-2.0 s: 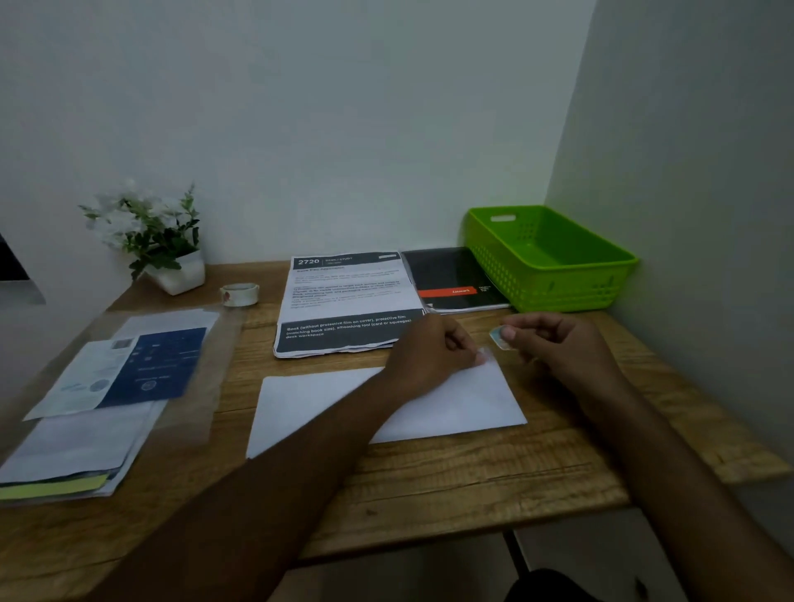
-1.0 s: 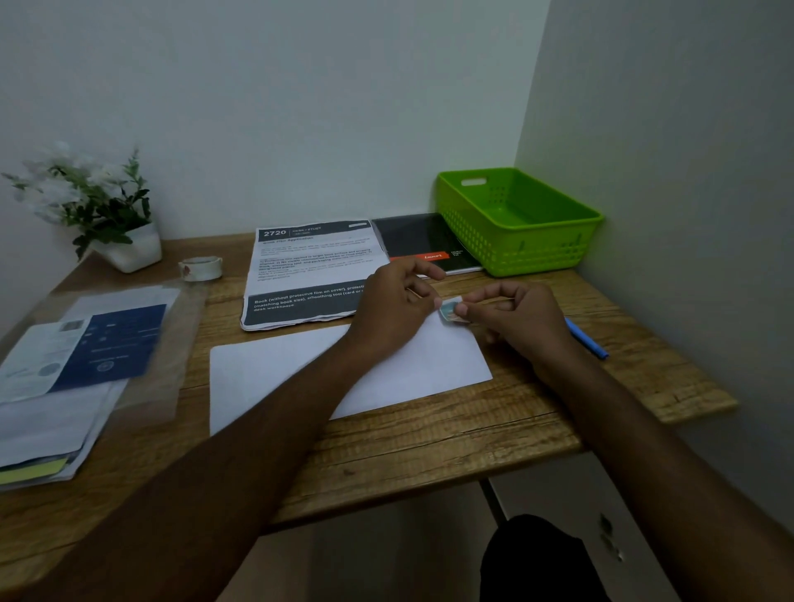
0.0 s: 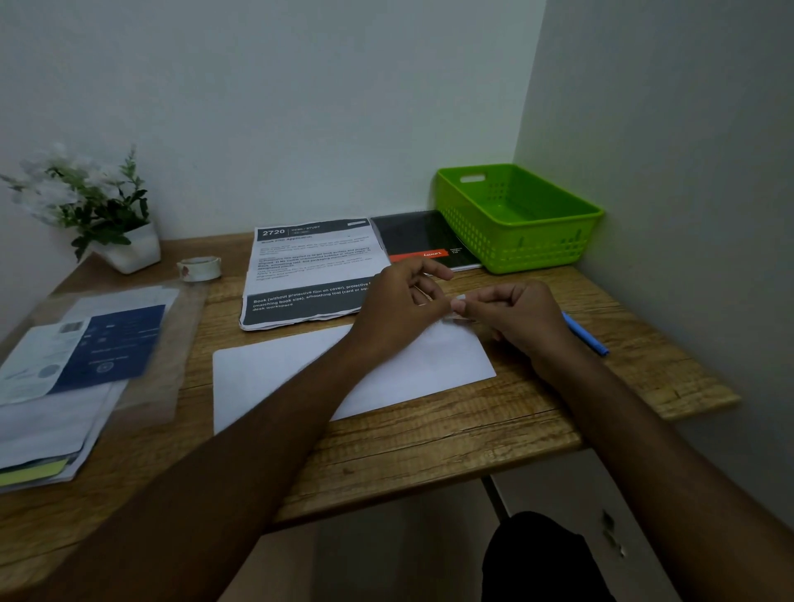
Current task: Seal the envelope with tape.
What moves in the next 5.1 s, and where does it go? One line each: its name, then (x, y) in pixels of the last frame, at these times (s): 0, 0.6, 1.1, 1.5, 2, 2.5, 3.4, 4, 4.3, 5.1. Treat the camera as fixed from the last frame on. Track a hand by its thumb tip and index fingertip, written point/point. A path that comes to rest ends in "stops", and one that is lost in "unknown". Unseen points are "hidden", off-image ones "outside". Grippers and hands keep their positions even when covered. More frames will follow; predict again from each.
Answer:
small postage stamp: (455, 312) (453, 312) (452, 311) (455, 313) (452, 317) (451, 312) (454, 309) (457, 304) (457, 307) (502, 261)
white envelope: (357, 370) (358, 370) (353, 371) (355, 372) (356, 372) (354, 370) (359, 366) (361, 354) (361, 354) (401, 281)
left hand: (449, 300)/(449, 280) (452, 298)/(449, 277) (443, 294)/(448, 277) (447, 301)/(456, 283) (443, 298)/(452, 281) (437, 298)/(449, 282) (428, 298)/(437, 286) (445, 318)/(440, 321) (432, 323)/(432, 325) (464, 335)/(460, 325)
right hand: (456, 304)/(460, 302) (454, 296)/(448, 300) (452, 328)/(451, 304) (442, 329)/(447, 308) (453, 302)/(447, 309) (445, 326)/(445, 308) (454, 312)/(454, 302) (459, 309)/(458, 298) (456, 309)/(456, 298) (502, 266)/(506, 259)

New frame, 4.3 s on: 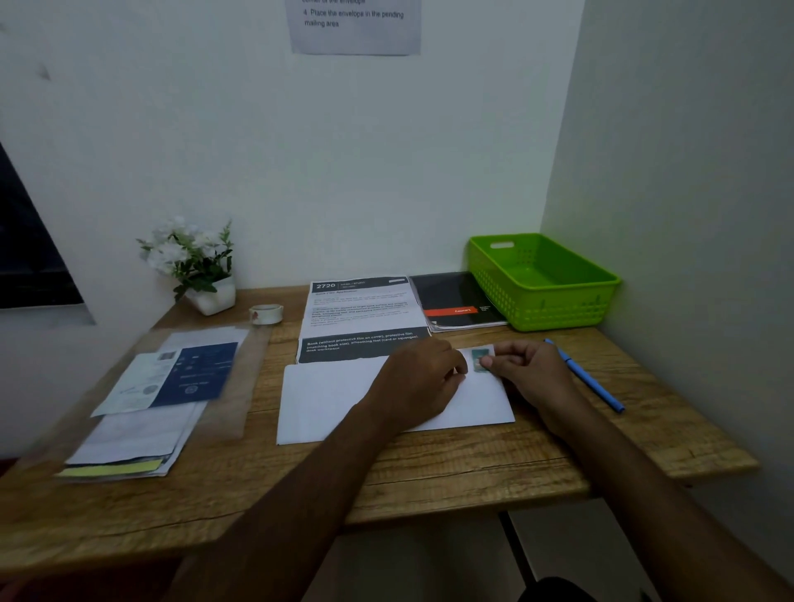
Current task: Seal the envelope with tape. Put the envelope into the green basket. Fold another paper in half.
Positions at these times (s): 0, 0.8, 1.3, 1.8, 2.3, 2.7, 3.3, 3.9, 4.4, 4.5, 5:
small postage stamp: (481, 359) (522, 321) (614, 310) (641, 287) (610, 281) hidden hidden hidden hidden hidden hidden
white envelope: (396, 395) (432, 333) (528, 261) (579, 272) (558, 282) stops
printed paper sheet numbered 2720: (363, 318) (363, 318) (363, 318) (363, 318) (363, 318) (363, 318) (363, 318) (353, 315) (348, 317) (347, 323) (355, 376)
left hand: (458, 371)/(459, 373) (484, 381)/(481, 373) (582, 362)/(512, 291) (594, 312)/(555, 281) (538, 296)/(524, 285) (442, 336)/(443, 332) (348, 362)/(344, 349) (367, 373)/(369, 367) (362, 365)/(366, 360) (362, 371)/(363, 361) (304, 360)/(313, 349)
right hand: (481, 360)/(481, 350) (521, 325)/(525, 319) (614, 312)/(617, 309) (631, 289)/(638, 289) (592, 279)/(605, 303) (454, 329)/(462, 319) (390, 351)/(389, 349) (400, 342)/(400, 343) (410, 322)/(409, 324) (413, 339)/(410, 340) (423, 440)/(421, 439)

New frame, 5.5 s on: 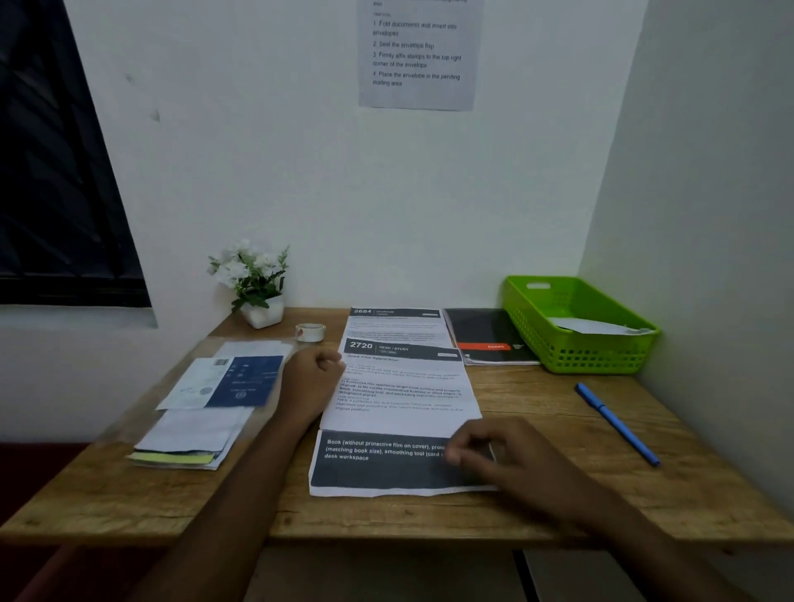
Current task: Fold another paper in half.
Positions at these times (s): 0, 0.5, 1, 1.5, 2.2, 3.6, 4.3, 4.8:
printed paper sheet numbered 2720: (399, 407) (407, 417) (409, 419) (409, 417) (404, 420) (402, 417) (415, 444) (394, 444)
left hand: (341, 359)/(342, 356) (370, 362)/(355, 344) (369, 372)/(355, 335) (354, 366)/(352, 350) (361, 367)/(369, 359) (381, 393)/(375, 348) (365, 424)/(371, 415) (387, 418)/(378, 407)
right hand: (446, 450)/(444, 458) (451, 347)/(449, 345) (436, 365)/(448, 333) (446, 363)/(449, 335) (425, 371)/(408, 367) (439, 401)/(444, 366) (483, 413)/(454, 413) (399, 425)/(390, 395)

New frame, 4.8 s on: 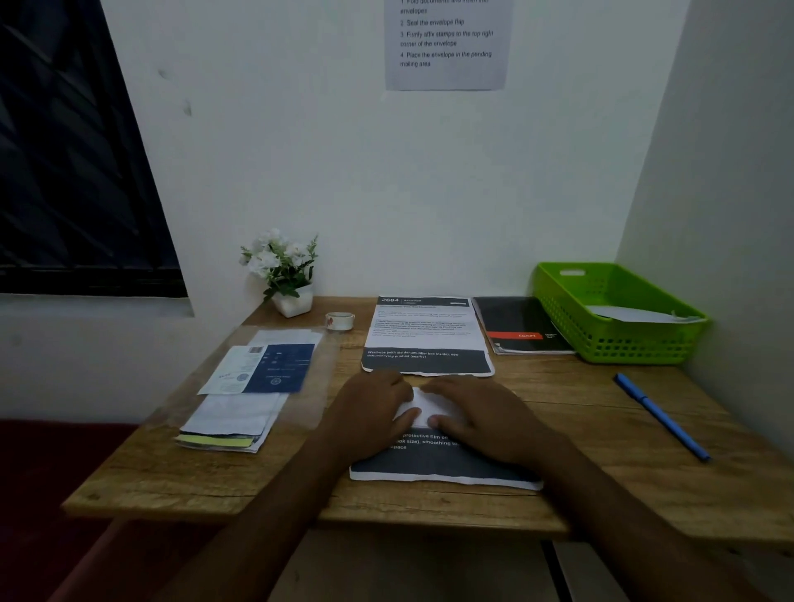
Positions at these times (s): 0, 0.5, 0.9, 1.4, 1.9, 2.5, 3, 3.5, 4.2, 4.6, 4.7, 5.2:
printed paper sheet numbered 2720: (426, 432) (441, 427) (448, 430) (453, 445) (444, 421) (444, 405) (440, 411) (422, 410) (437, 408) stops
left hand: (420, 406)/(410, 396) (397, 411)/(388, 388) (405, 426)/(392, 390) (408, 445)/(404, 390) (404, 427)/(393, 356) (364, 394)/(384, 386) (362, 385)/(385, 379) (409, 414)/(413, 388) (394, 407)/(394, 392) stops
right hand: (433, 413)/(422, 384) (481, 417)/(463, 389) (509, 424)/(494, 386) (513, 442)/(486, 398) (505, 433)/(490, 384) (505, 392)/(476, 382) (476, 429)/(465, 400) (427, 424)/(414, 394) (505, 416)/(490, 385) (512, 409)/(498, 382) (513, 408)/(500, 382) (514, 403)/(504, 379)

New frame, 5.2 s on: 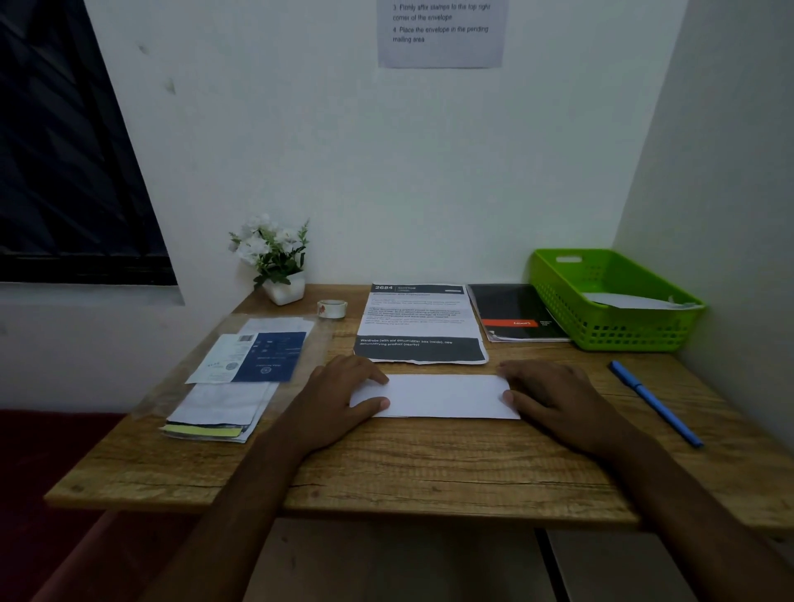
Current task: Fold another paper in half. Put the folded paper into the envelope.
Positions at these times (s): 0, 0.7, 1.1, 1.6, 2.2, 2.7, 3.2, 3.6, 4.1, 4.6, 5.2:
white envelope with yellow flap strip: (226, 393) (226, 393) (226, 393) (226, 393) (215, 392) (297, 346) (373, 334) (388, 362) (396, 313) (405, 329) (390, 333)
left hand: (388, 399)/(389, 382) (370, 389)/(377, 384) (225, 400)/(231, 399) (173, 389)/(181, 389) (179, 393)/(184, 382) (218, 394)/(223, 385) (342, 356)/(337, 346) (426, 419)/(414, 345) (428, 348)/(425, 263) (452, 354)/(444, 284) (441, 355)/(444, 288)
right hand: (507, 391)/(497, 368) (474, 405)/(460, 385) (307, 422)/(296, 406) (215, 432)/(217, 418) (235, 383)/(236, 385) (355, 319)/(341, 328) (511, 297)/(470, 304) (482, 340)/(464, 336) (465, 303)/(458, 301) (465, 320)/(467, 307) (453, 328)/(459, 313)

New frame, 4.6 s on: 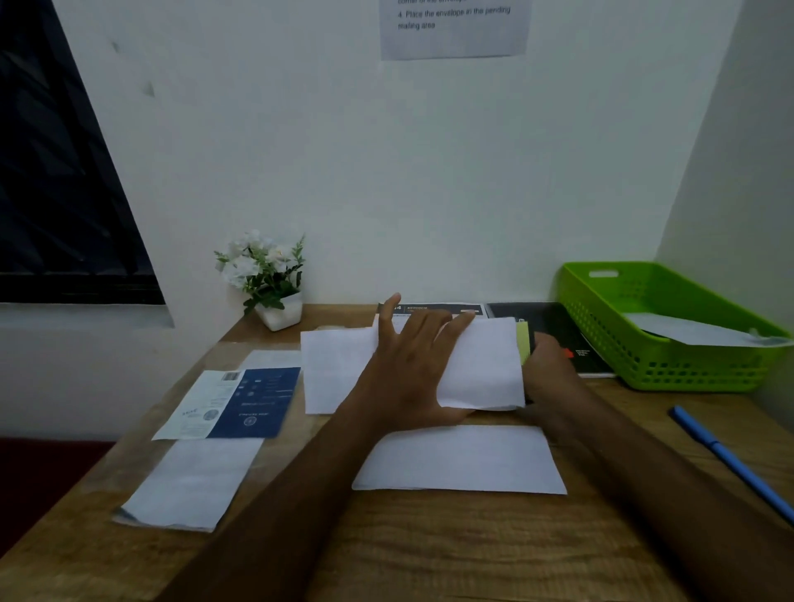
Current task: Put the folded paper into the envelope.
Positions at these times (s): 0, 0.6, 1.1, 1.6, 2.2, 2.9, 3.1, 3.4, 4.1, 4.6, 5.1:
printed paper sheet numbered 2720: (459, 458) (459, 458) (459, 458) (459, 446) (513, 302) (499, 333) (489, 342) (473, 353) (466, 354) (484, 368) hidden
white envelope with yellow flap strip: (416, 365) (397, 371) (368, 357) (319, 352) (307, 350) (313, 355) (330, 361) (347, 365) (344, 364) (366, 371) (379, 381)
left hand: (475, 402)/(464, 314) (460, 403)/(463, 319) (420, 384)/(422, 315) (378, 367)/(364, 303) (369, 364)/(354, 296) (379, 379)/(363, 296) (391, 388)/(383, 303) (407, 397)/(402, 311) (408, 398)/(399, 310) (428, 411)/(425, 318) (447, 420)/(438, 312)
right hand: (489, 356)/(491, 340) (475, 367)/(482, 351) (491, 341)/(486, 343) (526, 466)/(503, 422) (569, 319)/(573, 300) (555, 336)/(553, 312) (545, 342)/(540, 323) (536, 339)/(519, 326) (532, 343)/(527, 338) (500, 361)/(504, 361) (495, 348)/(480, 359)

